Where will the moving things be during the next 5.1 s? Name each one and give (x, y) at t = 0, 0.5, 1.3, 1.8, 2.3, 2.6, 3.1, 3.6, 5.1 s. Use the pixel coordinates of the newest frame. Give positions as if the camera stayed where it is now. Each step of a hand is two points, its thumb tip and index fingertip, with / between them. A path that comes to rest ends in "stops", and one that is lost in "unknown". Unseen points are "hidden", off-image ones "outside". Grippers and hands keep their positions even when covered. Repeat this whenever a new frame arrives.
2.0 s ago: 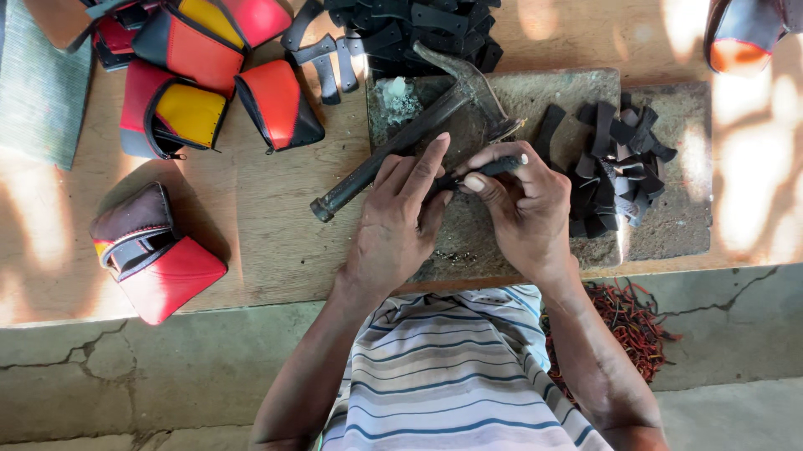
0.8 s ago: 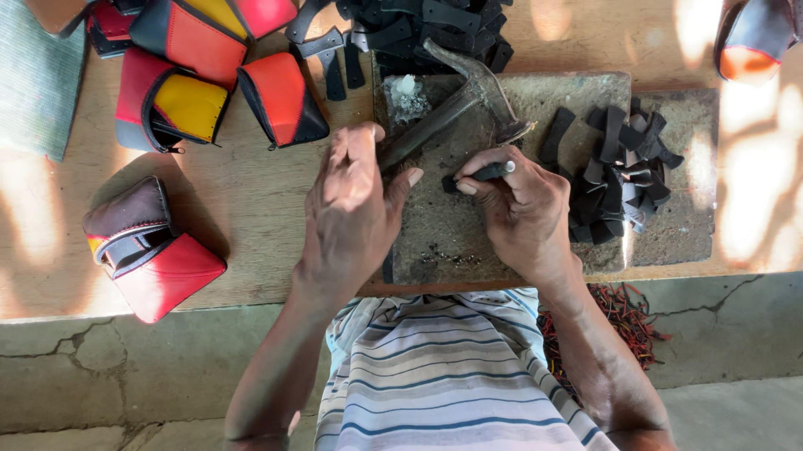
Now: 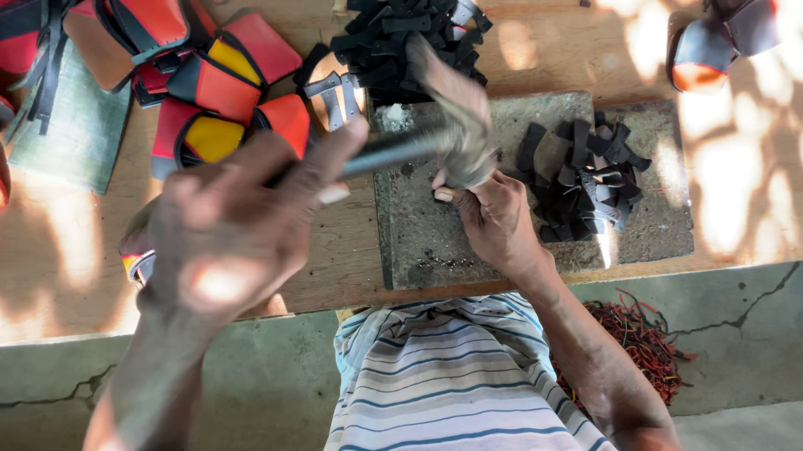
claw hammer: (383, 152) (360, 146) (378, 102) (425, 113) (405, 134) stops
metal hole punch: (455, 175) (458, 176) (453, 181) (490, 151) (433, 105) (412, 105) (410, 90) (496, 78) (479, 165)
left hand: (328, 180)/(355, 117) (284, 189)/(331, 122) (311, 146)/(335, 91) (407, 147)/(405, 119) (464, 226)/(472, 188) (462, 246)/(473, 210) (467, 212)/(479, 196) (450, 197)/(434, 184) (434, 206)/(427, 179)
right hand: (444, 184)/(439, 176) (445, 183)/(438, 182) (452, 182)/(441, 178) (463, 159)/(467, 159) (417, 114)/(425, 99) (401, 116)/(406, 101) (400, 102)/(404, 91) (479, 89)/(485, 82) (457, 170)/(463, 160)

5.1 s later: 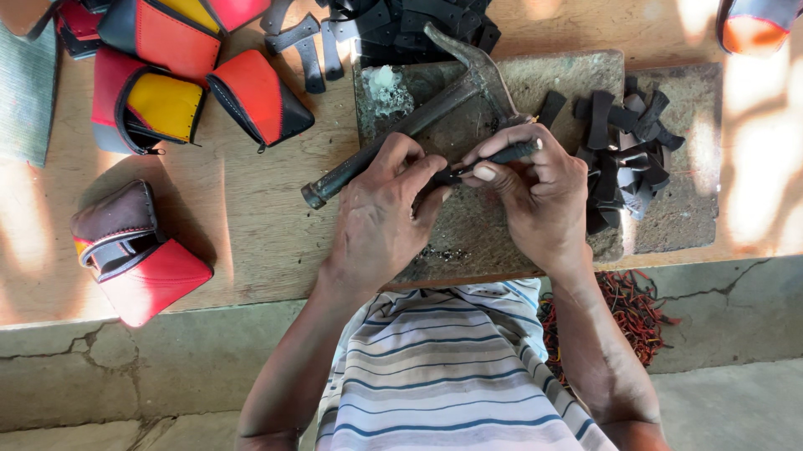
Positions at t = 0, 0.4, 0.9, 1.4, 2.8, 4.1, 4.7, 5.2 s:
claw hammer: (420, 119) (420, 119) (420, 119) (418, 115) (412, 175) (446, 100) (427, 114) (427, 114)
metal hole punch: (504, 155) (496, 155) (481, 162) (475, 157) hidden (520, 193) (522, 184) (579, 163)
black leather tab: (550, 110) (550, 110) (550, 110) (550, 110) (550, 110) (550, 110) (515, 138) (480, 166)
left hand: (445, 197)/(440, 165) (419, 185)/(412, 157) (386, 162)/(377, 135) (401, 143)/(378, 126) (345, 192)/(376, 125) (432, 67)/(449, 56) (568, 90)/(574, 69) (474, 159)/(465, 148)
right hand: (478, 160)/(485, 148) (469, 159)/(477, 147) (457, 168)/(463, 159) (483, 170)/(460, 158) (465, 173)/(458, 166) (489, 193)/(494, 184) (492, 190)/(497, 180) (554, 162)/(557, 150)

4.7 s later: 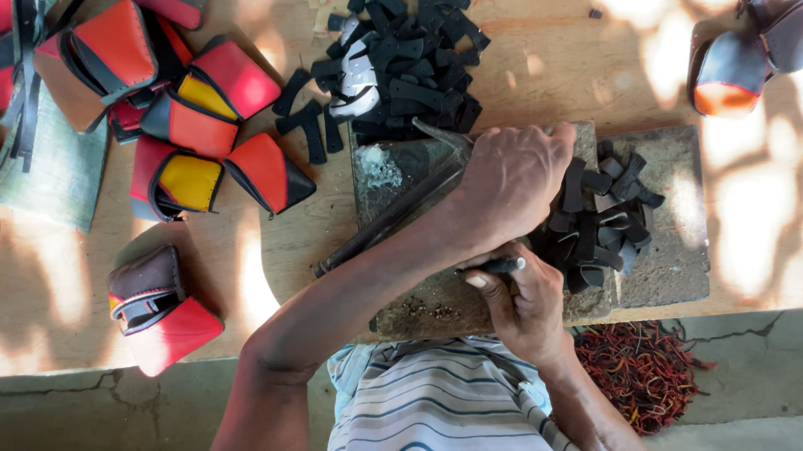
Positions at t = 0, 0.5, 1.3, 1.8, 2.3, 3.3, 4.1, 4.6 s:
claw hammer: (414, 198) (414, 198) (414, 198) (414, 198) (414, 198) (326, 203) (318, 223) (237, 140)
metal hole punch: (497, 266) (546, 249) (473, 241) (468, 237) (460, 250) (453, 244) (450, 248) (455, 253)
black leather tab: (495, 215) (459, 247) (429, 250) (430, 247) (426, 250) (431, 254) (430, 261) (438, 268)
left hand: (541, 169)/(546, 151) (450, 245)/(441, 237) (426, 263)/(417, 205) (328, 258)/(322, 221) (327, 241)/(321, 213) (286, 275)/(262, 237) (242, 286)/(246, 262) (261, 299)/(301, 258)
right hand: (470, 272)/(474, 262) (522, 248)/(526, 236) (448, 248)/(451, 240) (442, 246)/(444, 236) (441, 250)/(436, 248) (443, 252)/(439, 249) (444, 255)/(436, 257) (457, 256)/(448, 258)

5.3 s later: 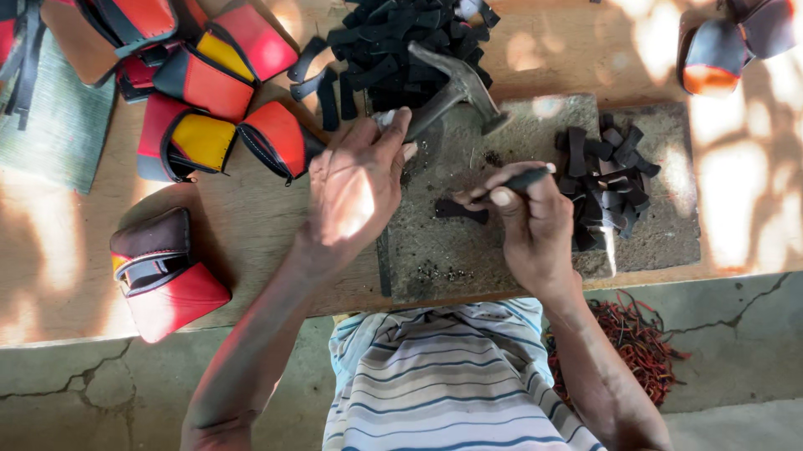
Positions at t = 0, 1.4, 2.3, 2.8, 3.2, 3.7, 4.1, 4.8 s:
claw hammer: (420, 121) (408, 125) (408, 125) (409, 125) (371, 113) (344, 122) (356, 181) (346, 118)
metal hole punch: (518, 182) (477, 191) (472, 192) (463, 196) (467, 195) (461, 189) (456, 197) (458, 201)
black leather tab: (460, 210) (430, 205) (432, 204) (432, 204) (439, 207) (440, 207) (437, 215) (442, 220)
left hand: (394, 148)/(402, 107) (441, 221)/(436, 151) (361, 203)/(355, 156) (382, 167)/(364, 153) (332, 159)/(321, 104) (294, 207)/(285, 149) (334, 198)/(319, 171) (314, 173)/(324, 106)
right hand: (494, 185)/(494, 185) (459, 197)/(458, 187) (455, 197)/(447, 193) (465, 206)/(443, 196) (458, 204)/(449, 199) (461, 204)/(446, 191) (458, 209)/(446, 203) (459, 207)/(453, 197)

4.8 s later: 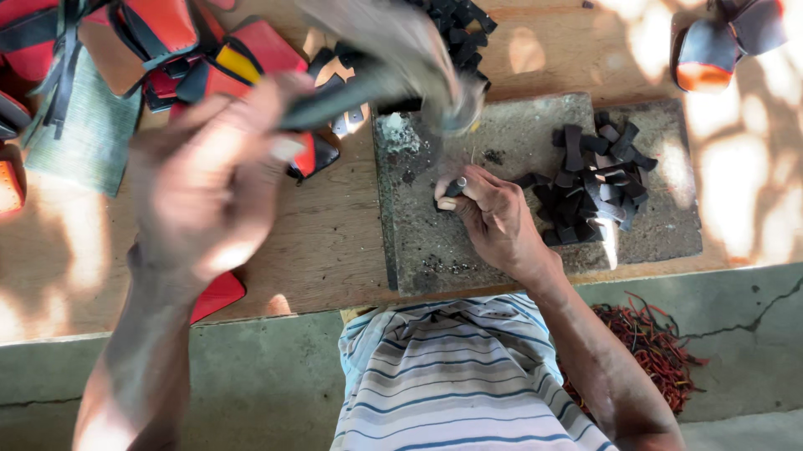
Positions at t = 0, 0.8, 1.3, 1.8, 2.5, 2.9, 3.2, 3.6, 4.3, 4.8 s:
claw hammer: (339, 98) (384, 86) (431, 138) (417, 140) stops
metal hole punch: (454, 188) (460, 186) (522, 166) (533, 177) (537, 176) (645, 128) (598, 132) (624, 120) (437, 200) (549, 161)
black leather tab: (439, 207) (439, 206) (448, 193) (457, 145) hidden hidden hidden hidden hidden hidden
black leather tab: hidden hidden hidden hidden hidden hidden hidden (491, 137) (467, 167) (451, 188)
left hand: (314, 154)/(321, 91) (355, 125)/(349, 91) (417, 174)/(398, 161) (445, 158)/(439, 148) (494, 203)/(477, 194) (562, 224)/(561, 153) (523, 204)/(527, 144) (452, 161)/(471, 123) (352, 150)/(366, 144) (430, 198)/(445, 161)
right hand: (456, 195)/(449, 183) (460, 194)/(445, 191) (502, 168)/(504, 164) (508, 182)/(516, 172) (515, 182)/(516, 175) (622, 126)/(618, 132) (575, 132)/(572, 133) (601, 122)/(595, 128) (425, 209)/(417, 208) (531, 169)/(529, 159)

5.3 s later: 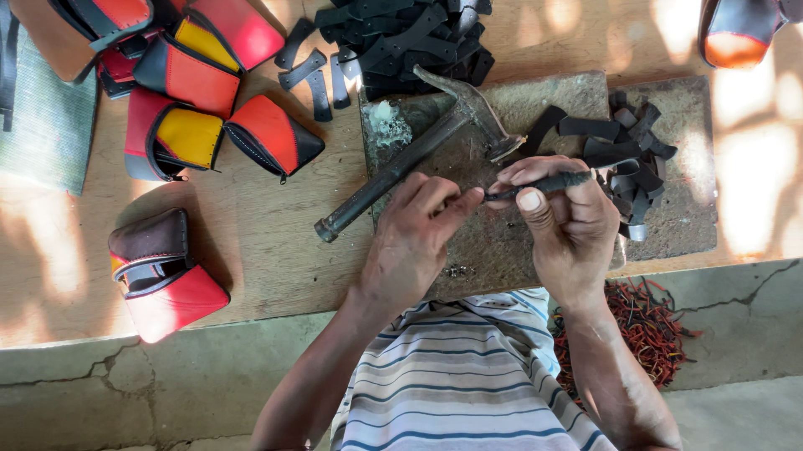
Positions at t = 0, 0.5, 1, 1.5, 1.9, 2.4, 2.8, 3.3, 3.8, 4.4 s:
metal hole punch: (542, 185) (589, 153) (508, 181) (500, 188) (473, 238) (514, 192) (496, 218) (504, 213) (482, 220) (516, 189)
black leather tab: (465, 204) (473, 198) (470, 210) (456, 195) (448, 189) (466, 192) (456, 197) (468, 207) (451, 190) (468, 215)
left hand: (444, 236)/(477, 193) (468, 217)/(476, 206) (467, 222)/(469, 216) (449, 209)/(464, 187) (441, 194)/(455, 170) (452, 198)/(467, 185) (451, 202)/(459, 179) (452, 211)/(460, 197) (411, 186)/(439, 166) (454, 240)/(457, 204)
right hand: (524, 197)/(523, 179) (555, 161)/(543, 159) (477, 204)/(480, 190) (473, 193)/(481, 185) (476, 226)/(463, 202) (469, 198)/(487, 186) (456, 220)/(469, 203) (463, 213)/(473, 203) (495, 221)/(482, 191) (497, 198)/(486, 202)

